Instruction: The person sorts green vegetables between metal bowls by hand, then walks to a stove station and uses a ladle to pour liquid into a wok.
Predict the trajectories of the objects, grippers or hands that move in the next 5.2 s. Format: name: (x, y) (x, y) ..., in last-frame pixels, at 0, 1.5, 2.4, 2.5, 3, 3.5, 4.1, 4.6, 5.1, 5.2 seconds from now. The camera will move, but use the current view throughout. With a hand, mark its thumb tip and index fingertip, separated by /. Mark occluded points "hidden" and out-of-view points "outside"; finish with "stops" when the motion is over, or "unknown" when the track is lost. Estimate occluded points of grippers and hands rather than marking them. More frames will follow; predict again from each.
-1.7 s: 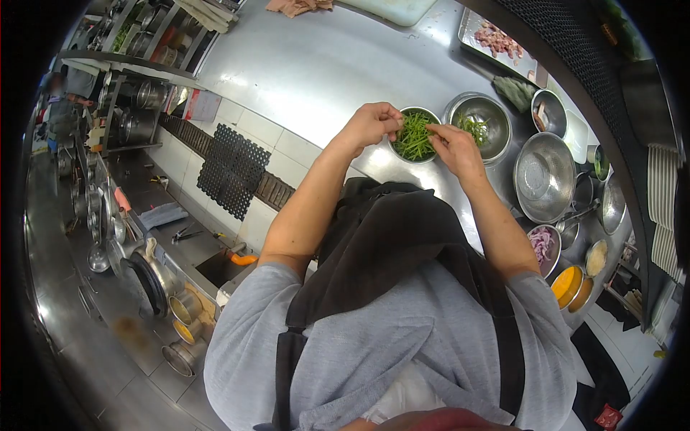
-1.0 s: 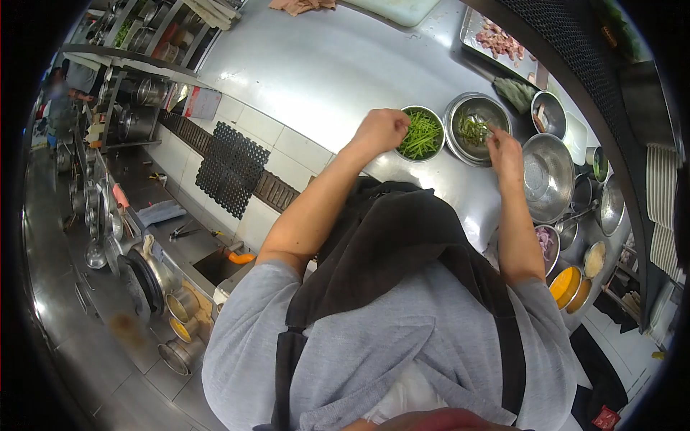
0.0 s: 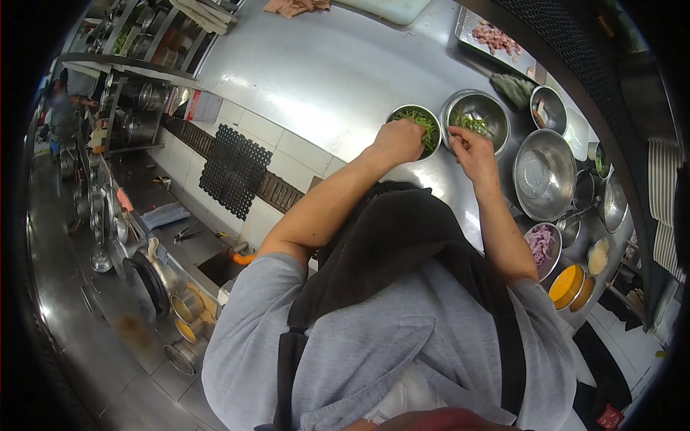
small metal bowl of green stems: (414, 133) (395, 133) stops
left hand: (418, 144)/(416, 137) (377, 110)/(380, 100) (385, 134)/(383, 128) (387, 138)/(386, 135) (392, 139)/(394, 138) (383, 132)/(379, 123) (399, 126)/(400, 118) (385, 120)/(382, 122) (402, 118)/(404, 122) (404, 121)/(406, 122)
right hand: (452, 140)/(451, 130) (430, 152)/(428, 144) (425, 154)/(422, 142) (422, 149)/(422, 139) (411, 139)/(413, 142) (420, 144)/(420, 144) (418, 149)/(419, 144) (419, 148)/(417, 141) (404, 133)/(408, 115) (414, 130)/(415, 121)

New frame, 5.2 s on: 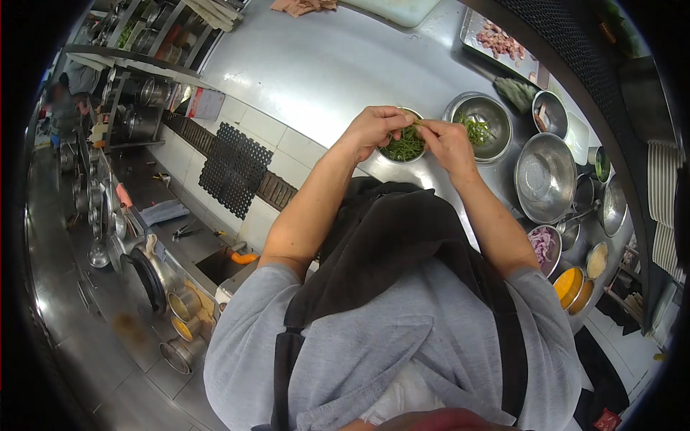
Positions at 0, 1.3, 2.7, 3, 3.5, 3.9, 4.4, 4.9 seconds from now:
pinch of green stems: (413, 127) (419, 126) (431, 134) (428, 132) (430, 134) (431, 135) (464, 123) (468, 125)
left hand: (410, 121)/(411, 121) (398, 134)/(394, 136) (399, 134)/(402, 134) (401, 134)/(401, 130) (398, 136)/(404, 133) (397, 133)/(397, 132) (371, 128)/(366, 120) (367, 117)/(372, 111)
right hand: (419, 130)/(420, 121) (423, 135)/(422, 124) (433, 131)/(433, 134) (429, 130)/(429, 134) (432, 131)/(432, 135) (434, 133)/(434, 136) (467, 122)/(465, 123) (472, 134)/(472, 125)

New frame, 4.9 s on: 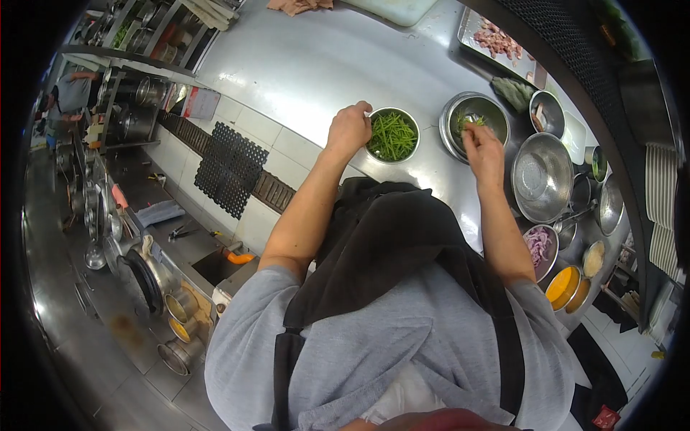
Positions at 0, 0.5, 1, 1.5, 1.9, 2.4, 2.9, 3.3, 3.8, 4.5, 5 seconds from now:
small metal bowl of green stems: (391, 135) (387, 121) (387, 121) (387, 121) (387, 121) (395, 128) (408, 142) stops
left hand: (364, 117)/(368, 111) (340, 117)/(335, 112) (346, 130)/(337, 116) (346, 130)/(336, 116) (347, 135)/(338, 120) (340, 132)/(329, 118) (402, 143)/(400, 138) (409, 150)/(405, 143) (404, 158)/(404, 151) (412, 151)/(408, 145) (399, 137)/(401, 129)
right hand: (469, 134)/(469, 126) (441, 144)/(442, 138) (433, 139)/(433, 140) (498, 112)/(498, 102) (455, 105)/(466, 94) (423, 126)/(421, 119) (435, 145)/(431, 139) (435, 152)/(430, 143) (433, 152)/(429, 144) (432, 152)/(426, 143) (435, 142)/(432, 137)

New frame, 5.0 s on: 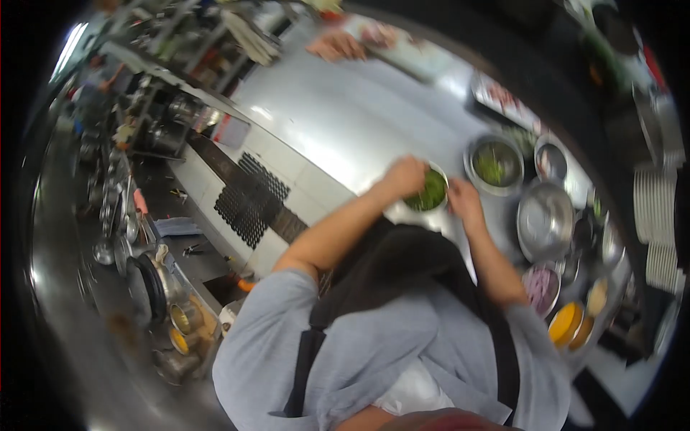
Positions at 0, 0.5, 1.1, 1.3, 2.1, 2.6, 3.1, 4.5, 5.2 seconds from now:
left hand: (417, 182)/(419, 175) (413, 190)/(420, 182) (431, 190)/(431, 181) (428, 188)/(429, 181) (424, 174)/(431, 165) (413, 191)/(414, 191) (420, 188)/(424, 181) (413, 178)/(421, 168) (374, 171)/(376, 163)
right hand: (448, 187)/(446, 183) (447, 194)/(446, 185) (449, 192)/(446, 183) (448, 191)/(445, 181) (446, 193)/(446, 183) (450, 193)/(448, 183) (449, 193)/(448, 184) (444, 183)/(443, 182) (526, 170)/(532, 158)

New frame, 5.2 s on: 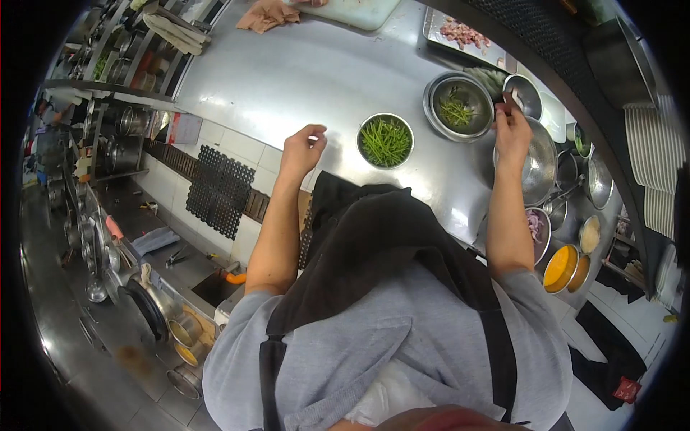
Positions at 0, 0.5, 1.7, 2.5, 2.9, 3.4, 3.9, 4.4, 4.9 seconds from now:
long metal ladle with wooden handle: hidden (252, 388) (252, 388) (252, 388) (252, 388) (252, 388) (276, 424) outside outside
left hand: (323, 138)/(324, 128) (314, 152)/(301, 132) (274, 161)/(270, 147) (252, 290)/(254, 288) (279, 291)/(286, 291) (322, 300)/(330, 292) (370, 318)/(372, 313) (376, 302)/(377, 301) (375, 317)/(376, 311)
right hand: (497, 110)/(501, 96) (454, 141)/(454, 131) (303, 152)/(300, 145) (67, 318)/(63, 315) (68, 315)/(58, 316) (209, 395)/(199, 407) (271, 408)/(269, 408) outside outside

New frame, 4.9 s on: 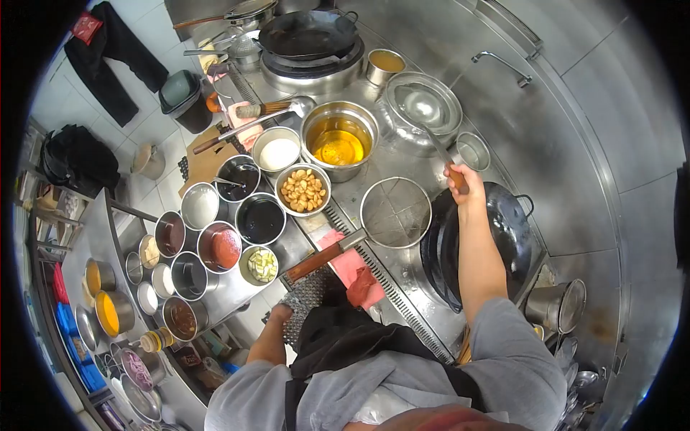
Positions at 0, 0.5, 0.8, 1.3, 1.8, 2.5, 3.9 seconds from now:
long metal ladle with wooden handle: (436, 142) (467, 164) (456, 120) (429, 121) (444, 133) (535, 206) (456, 119)
left hand: (290, 313)/(286, 316) (299, 301)/(297, 304) (291, 313)/(290, 313) (291, 325)/(290, 325) (296, 307)/(293, 308) (310, 306)/(308, 308) (305, 312)/(305, 317)
right hand: (454, 165)/(449, 166) (477, 211)/(478, 200) (469, 162)/(470, 156) (429, 142)/(431, 146) (457, 141)/(456, 143) (531, 224)/(532, 227) (479, 129)/(480, 130)

